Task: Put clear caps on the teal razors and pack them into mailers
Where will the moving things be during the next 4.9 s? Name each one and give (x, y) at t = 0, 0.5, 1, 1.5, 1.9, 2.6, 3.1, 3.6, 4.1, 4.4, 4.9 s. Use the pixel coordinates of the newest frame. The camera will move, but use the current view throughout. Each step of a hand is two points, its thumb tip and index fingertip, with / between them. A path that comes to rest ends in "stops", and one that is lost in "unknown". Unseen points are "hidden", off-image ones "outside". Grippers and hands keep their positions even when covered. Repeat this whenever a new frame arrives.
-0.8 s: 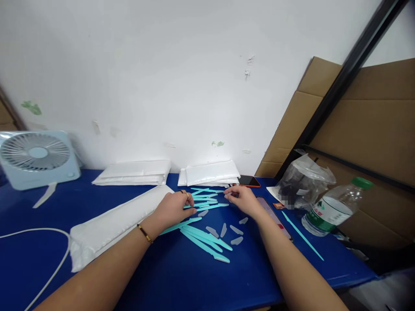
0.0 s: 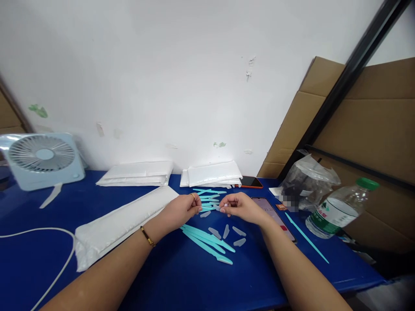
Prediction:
teal razor: (204, 208) (207, 212) (208, 211) (213, 207) hidden hidden hidden hidden hidden hidden hidden
teal razor: (201, 232) (201, 232) (201, 232) (201, 232) (210, 228) (207, 204) (219, 208) hidden hidden hidden hidden
teal razor: hidden hidden hidden hidden (203, 230) (203, 230) (204, 230) (204, 215) (205, 210) stops
clear razor cap: (205, 214) hidden hidden hidden (209, 212) (222, 204) (232, 206) hidden hidden hidden hidden
clear razor cap: (215, 232) (215, 232) (215, 232) (215, 232) (215, 232) (215, 232) (215, 232) (215, 232) (214, 224) (228, 198) (223, 194)
left hand: (202, 208)/(199, 209) (204, 211)/(201, 212) (204, 211)/(201, 213) (207, 221)/(206, 215) (204, 224)/(203, 226) (197, 203)/(194, 206) (199, 227)/(199, 225) (200, 215)/(198, 217) (194, 203)/(191, 204) (196, 202)/(193, 203) (196, 196)/(193, 202)
right hand: (222, 210)/(221, 210) (218, 216)/(217, 216) (218, 215)/(218, 215) (223, 204)/(222, 202) (213, 211)/(211, 211) (223, 206)/(223, 207) (238, 202)/(235, 201) (227, 203)/(225, 203) (219, 228)/(216, 229) (228, 200)/(228, 198) (226, 202)/(227, 201)

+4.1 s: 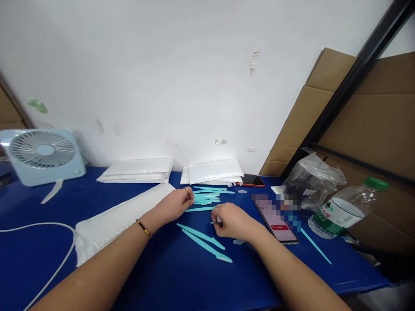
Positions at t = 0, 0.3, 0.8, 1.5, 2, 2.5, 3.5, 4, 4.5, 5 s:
teal razor: (202, 236) (202, 236) (202, 236) (202, 236) (203, 229) (205, 207) hidden hidden hidden hidden
teal razor: (207, 247) (207, 247) (207, 247) (207, 247) (207, 247) (207, 247) (209, 248) (207, 208) stops
clear razor cap: (214, 223) (229, 196) (223, 192) hidden hidden hidden hidden hidden hidden hidden
clear razor cap: (227, 229) (227, 229) (227, 229) (227, 229) (224, 203) (226, 194) hidden hidden hidden hidden
clear razor cap: (239, 230) (239, 230) (239, 230) (239, 230) (239, 230) (239, 230) (239, 228) (230, 197) (232, 190) (246, 180)
left hand: (194, 201)/(191, 202) (196, 200)/(193, 201) (196, 194)/(193, 200) (200, 211)/(201, 206) (203, 229)/(201, 227) (202, 205)/(198, 206) (207, 249)/(206, 238) (205, 208)/(201, 209) (203, 202)/(199, 208) (204, 201)/(199, 207)
right hand: (219, 226)/(216, 227) (228, 198)/(229, 196) (226, 200)/(228, 199) (227, 218)/(222, 213) (225, 206)/(223, 202) (228, 193)/(231, 191) (237, 231)/(237, 225) (233, 193)/(233, 192) (234, 198)/(234, 196) (252, 178)/(251, 178)

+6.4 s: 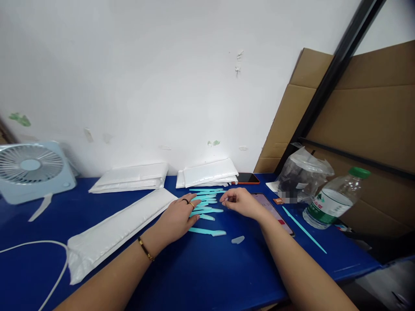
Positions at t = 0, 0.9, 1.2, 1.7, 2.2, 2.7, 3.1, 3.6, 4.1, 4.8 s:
clear razor cap: (238, 239) (233, 231) (224, 207) (216, 208) hidden hidden hidden hidden hidden hidden
clear razor cap: (238, 191) (238, 191) (238, 191) (238, 191) (238, 191) (238, 191) (238, 191) (238, 191) (234, 189) (223, 195)
bunch of teal razors: (205, 207) (203, 215) (205, 215) (205, 215) (206, 217) (207, 222) stops
left hand: (200, 217)/(202, 207) (193, 214)/(193, 213) (192, 206)/(189, 212) (196, 207)/(195, 213) (201, 215)/(201, 214) (202, 217)/(201, 200) (199, 211)/(198, 198) (202, 216)/(202, 204) stops
right hand: (225, 204)/(221, 205) (238, 236)/(236, 231) (222, 212)/(223, 212) (216, 212)/(215, 212) (226, 201)/(221, 202) (229, 197)/(219, 197) (230, 195)/(220, 189) (242, 190)/(237, 187) (234, 192)/(233, 189) (224, 199)/(220, 195)

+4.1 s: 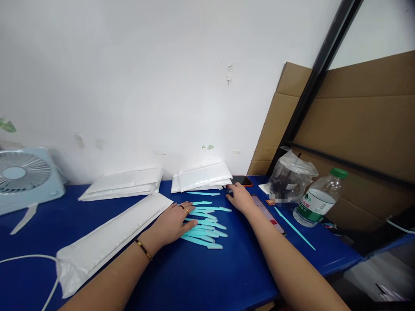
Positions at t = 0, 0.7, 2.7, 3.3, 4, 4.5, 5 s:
clear razor cap: (229, 192) (218, 198) hidden hidden hidden hidden hidden
bunch of teal razors: (204, 225) (204, 225) (204, 225) (197, 231) (198, 201) (189, 199) (197, 212)
right hand: (229, 195)/(228, 192) (219, 202)/(215, 198) (202, 226)/(193, 213) (203, 249)/(194, 228) (201, 218)/(202, 197) (178, 195)/(184, 197) (194, 233)/(193, 226)

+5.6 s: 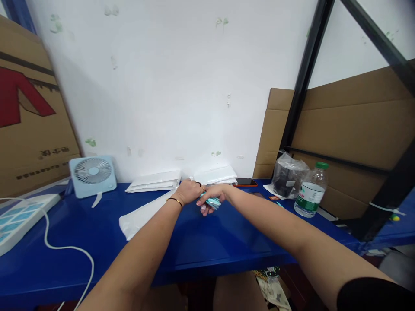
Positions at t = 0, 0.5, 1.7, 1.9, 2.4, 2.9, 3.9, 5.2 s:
white padded mailer: (147, 214) (155, 214) (173, 219) (182, 213) (192, 215) (202, 197) (194, 173) (213, 172)
white padded mailer: (154, 178) (154, 178) (154, 178) (154, 178) (154, 178) (154, 178) (154, 178) (175, 196)
bunch of teal razors: (212, 202) (222, 190) (222, 206) (224, 205) hidden hidden hidden hidden
left hand: (201, 190)/(201, 193) (173, 216)/(178, 205) (189, 221)/(194, 196) (192, 217)/(198, 192) (206, 222)/(214, 195) (206, 189)/(210, 178) (180, 182)/(191, 183) (165, 182)/(166, 180)
right hand: (197, 207)/(201, 208) (215, 198)/(221, 196) (233, 210)/(232, 206) (236, 208)/(235, 205) (229, 211)/(225, 203) (210, 168)/(201, 159) (213, 160)/(215, 164) (214, 206)/(201, 201)

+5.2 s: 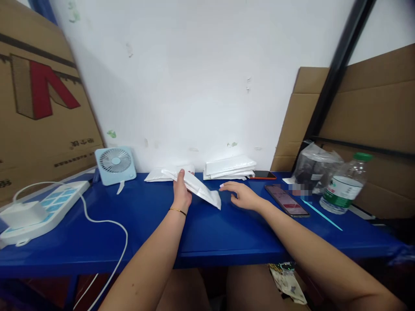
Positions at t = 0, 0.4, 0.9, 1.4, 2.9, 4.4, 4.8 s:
white padded mailer: (193, 186) (184, 178) (177, 154) (179, 150) (158, 200) stops
bunch of teal razors: hidden (225, 200) (215, 199) (209, 202) (226, 208) stops
left hand: (184, 171)/(184, 170) (178, 166)/(177, 162) (187, 143)/(181, 132) (192, 155)/(181, 136) (225, 199)/(221, 190) (213, 191)/(211, 191) (221, 197)/(220, 199)
right hand: (234, 197)/(220, 191) (229, 198)/(222, 188) (215, 204)/(212, 191) (223, 199)/(223, 190) (238, 193)/(237, 191) (242, 192)/(242, 191) (242, 201)/(242, 200)

